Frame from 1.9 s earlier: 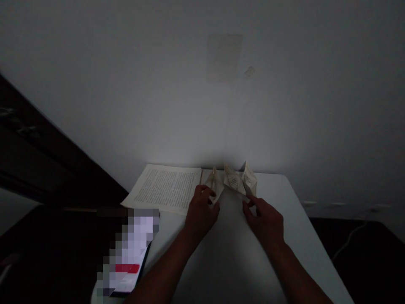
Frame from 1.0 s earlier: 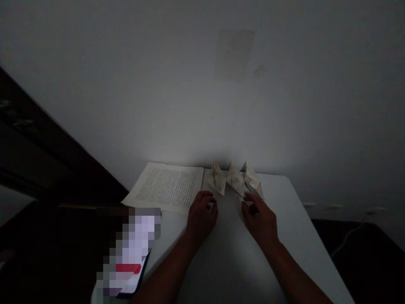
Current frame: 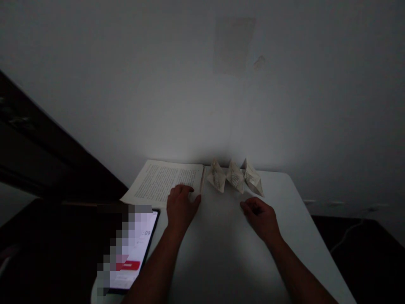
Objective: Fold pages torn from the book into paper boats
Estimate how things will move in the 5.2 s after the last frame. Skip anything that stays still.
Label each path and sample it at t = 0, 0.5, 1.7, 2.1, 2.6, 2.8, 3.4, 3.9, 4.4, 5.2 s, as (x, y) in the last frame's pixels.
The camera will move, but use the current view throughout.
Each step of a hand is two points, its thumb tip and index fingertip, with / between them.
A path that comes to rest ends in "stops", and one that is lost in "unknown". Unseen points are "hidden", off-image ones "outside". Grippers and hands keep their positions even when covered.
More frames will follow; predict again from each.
left hand: (197, 196)/(193, 192) (198, 197)/(193, 193) (194, 195)/(192, 192) (183, 197)/(186, 192) (178, 208)/(182, 201) (180, 208)/(182, 201) (181, 206)/(184, 208) (186, 213)/(190, 204) (200, 197)/(192, 193) (202, 179)/(195, 179)
right hand: (242, 204)/(245, 210) (242, 204)/(245, 211) (241, 205)/(244, 211) (213, 221)/(211, 219) (195, 210)/(194, 210) (195, 208)/(194, 209) (191, 205)/(194, 206) (201, 203)/(199, 205) (205, 200)/(206, 209) (205, 201)/(207, 211)

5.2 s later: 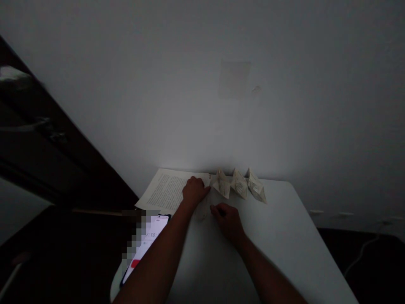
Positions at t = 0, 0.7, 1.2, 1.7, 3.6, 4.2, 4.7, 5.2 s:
printed book page: (175, 191) (174, 191) (170, 190) (214, 225) (245, 238) (239, 236) stops
left hand: (210, 187)/(203, 187) (201, 184)/(201, 186) (192, 185)/(192, 188) (254, 269)/(258, 267) (219, 247)/(220, 252) (215, 241)/(212, 224) (214, 239)/(216, 231) (214, 238)/(218, 235)
right hand: (213, 206)/(215, 216) (212, 207)/(215, 217) (211, 208)/(209, 209) (233, 204)/(219, 213) (273, 254)/(268, 253) (262, 240)/(265, 248) (264, 241)/(267, 241) (266, 242)/(267, 244)

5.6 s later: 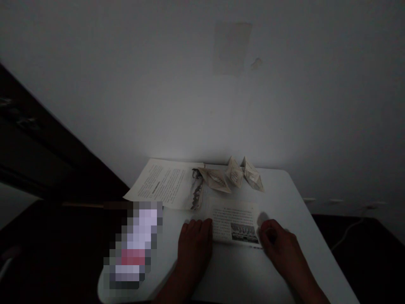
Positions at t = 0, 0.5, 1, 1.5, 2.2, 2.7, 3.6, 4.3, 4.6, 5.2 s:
right hand: (261, 230)/(262, 233) (260, 230)/(262, 233) (261, 229)/(262, 234) (261, 229)/(262, 233) (261, 230)/(262, 233) (260, 230)/(261, 233) (228, 225)/(231, 220) (225, 243)/(229, 220) (223, 244)/(228, 219) (208, 238)/(227, 215)

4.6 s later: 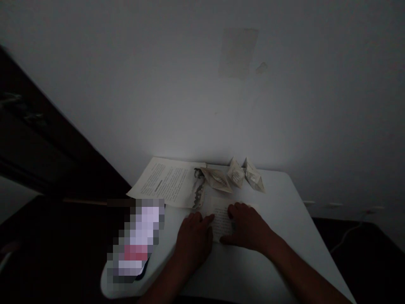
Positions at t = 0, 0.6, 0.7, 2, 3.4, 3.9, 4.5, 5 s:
left hand: (208, 229)/(213, 216) (203, 223)/(213, 217) (203, 224)/(213, 216) (208, 237)/(213, 217) (210, 241)/(217, 237) stops
right hand: (224, 243)/(230, 219) (210, 236)/(228, 215) (208, 234)/(228, 214) (214, 237)/(228, 215) (233, 242)/(238, 222) (243, 244)/(248, 226) (254, 245)/(256, 230) (264, 245)/(265, 236)

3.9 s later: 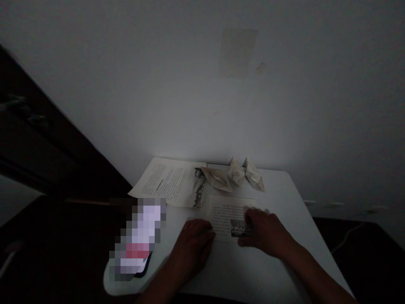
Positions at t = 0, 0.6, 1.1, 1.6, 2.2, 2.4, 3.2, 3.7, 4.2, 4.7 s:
printed book page: (233, 220) (233, 221) (233, 221) (233, 221) (233, 223) (234, 222) (228, 214) (234, 214) (233, 235) (236, 236)
left hand: (211, 240)/(217, 236) (211, 240)/(217, 237) (211, 240)/(218, 236) (211, 240)/(218, 237) (216, 242)/(216, 220) (218, 243)/(216, 220) (206, 232)/(211, 229) (206, 230)/(207, 229) (207, 230)/(207, 219) (213, 234)/(219, 230)
right hand: (243, 243)/(248, 225) (254, 243)/(256, 229) (264, 244)/(265, 235) (271, 243)/(266, 234) (261, 223)/(263, 223) (259, 223)/(263, 220) (271, 217)/(267, 217) (250, 227)/(248, 224) (252, 227)/(250, 221) (243, 230)/(238, 225)

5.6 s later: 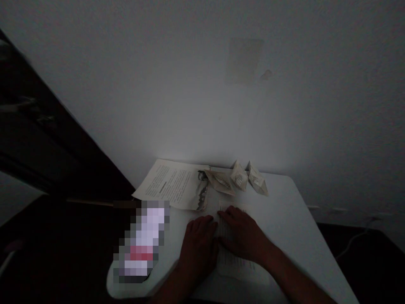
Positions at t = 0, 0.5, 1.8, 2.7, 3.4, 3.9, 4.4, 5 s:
printed book page: (239, 237) (239, 237) (237, 236) (240, 238) (241, 239) (243, 240) (257, 237) (245, 243)
left hand: (213, 240)/(218, 225) (207, 239)/(213, 223) (209, 240)/(215, 225) (210, 242)/(222, 229) (218, 210)/(217, 197) (228, 218)/(229, 215) (229, 239)/(236, 237) (219, 240)/(225, 238)
right hand: (222, 240)/(218, 215) (222, 227)/(220, 227) (219, 250)/(216, 200) (240, 241)/(236, 219) (245, 228)/(239, 221) (245, 229)/(239, 221) (269, 244)/(265, 236) (258, 264)/(255, 252)

